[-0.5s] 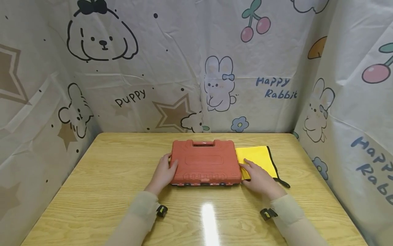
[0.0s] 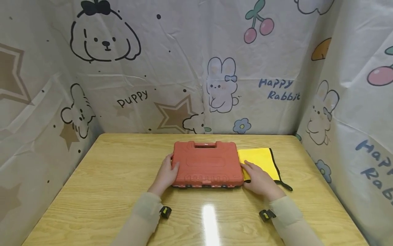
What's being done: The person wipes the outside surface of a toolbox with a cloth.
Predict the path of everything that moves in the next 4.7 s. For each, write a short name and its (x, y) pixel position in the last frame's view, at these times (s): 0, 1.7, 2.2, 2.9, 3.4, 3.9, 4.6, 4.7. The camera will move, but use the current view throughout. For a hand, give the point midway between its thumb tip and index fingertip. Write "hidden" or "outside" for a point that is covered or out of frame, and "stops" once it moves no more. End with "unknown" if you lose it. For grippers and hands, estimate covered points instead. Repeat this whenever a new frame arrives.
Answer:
yellow cloth with black trim: (259, 165) (258, 161) (258, 161) (260, 154) (253, 149) (229, 137) (202, 140) (200, 142)
right hand: (236, 171) (243, 166) (243, 167) (256, 151) (253, 142) (225, 130) (190, 141) (187, 143)

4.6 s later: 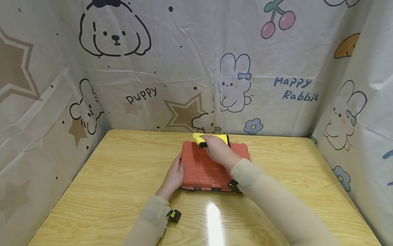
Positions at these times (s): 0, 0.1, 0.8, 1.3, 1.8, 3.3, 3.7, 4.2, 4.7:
yellow cloth with black trim: (212, 141) (210, 142) (205, 142) (203, 146) (203, 154) (207, 176) (208, 170) (212, 157) (215, 147)
right hand: (199, 141) (196, 143) (186, 146) (186, 153) (186, 162) (191, 185) (194, 178) (197, 164) (200, 152)

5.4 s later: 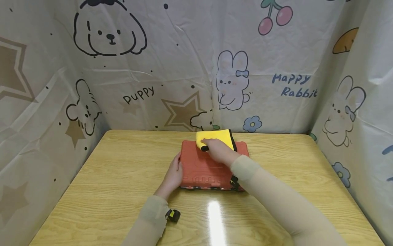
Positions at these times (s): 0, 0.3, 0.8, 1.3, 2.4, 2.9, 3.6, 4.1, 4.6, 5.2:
yellow cloth with black trim: (216, 141) (216, 142) (216, 149) (215, 165) (223, 181) (223, 173) (224, 163) (225, 158) (225, 155) (225, 153)
right hand: (200, 145) (199, 146) (201, 156) (204, 174) (213, 190) (212, 181) (209, 172) (209, 164) (209, 161) (208, 158)

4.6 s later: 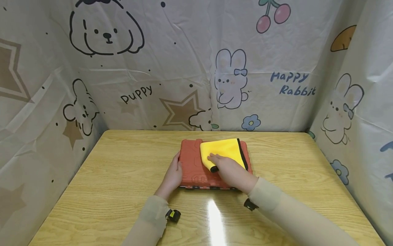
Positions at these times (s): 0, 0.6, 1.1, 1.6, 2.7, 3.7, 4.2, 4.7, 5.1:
yellow cloth with black trim: (223, 154) (224, 152) (223, 151) (224, 149) (229, 141) (228, 153) (232, 173) (236, 175) (237, 166)
right hand: (208, 160) (207, 157) (207, 156) (207, 153) (214, 144) (216, 161) (224, 180) (228, 183) (225, 172)

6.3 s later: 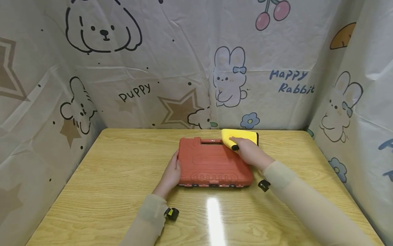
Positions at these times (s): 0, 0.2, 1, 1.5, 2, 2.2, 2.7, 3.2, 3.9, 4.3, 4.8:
yellow cloth with black trim: (241, 139) (242, 138) (241, 143) (244, 156) (249, 171) (250, 175) (251, 180) (249, 177) (247, 171) (247, 167) (245, 161)
right hand: (227, 143) (229, 141) (232, 146) (238, 164) (245, 178) (246, 182) (246, 188) (245, 184) (241, 177) (238, 171) (235, 167)

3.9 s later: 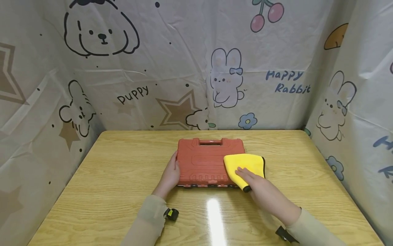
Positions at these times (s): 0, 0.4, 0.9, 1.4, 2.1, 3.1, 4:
yellow cloth with black trim: (245, 171) (244, 167) (243, 160) (241, 155) (231, 128) (197, 135) (194, 134)
right hand: (239, 176) (236, 171) (233, 167) (237, 158) (227, 119) (184, 133) (186, 135)

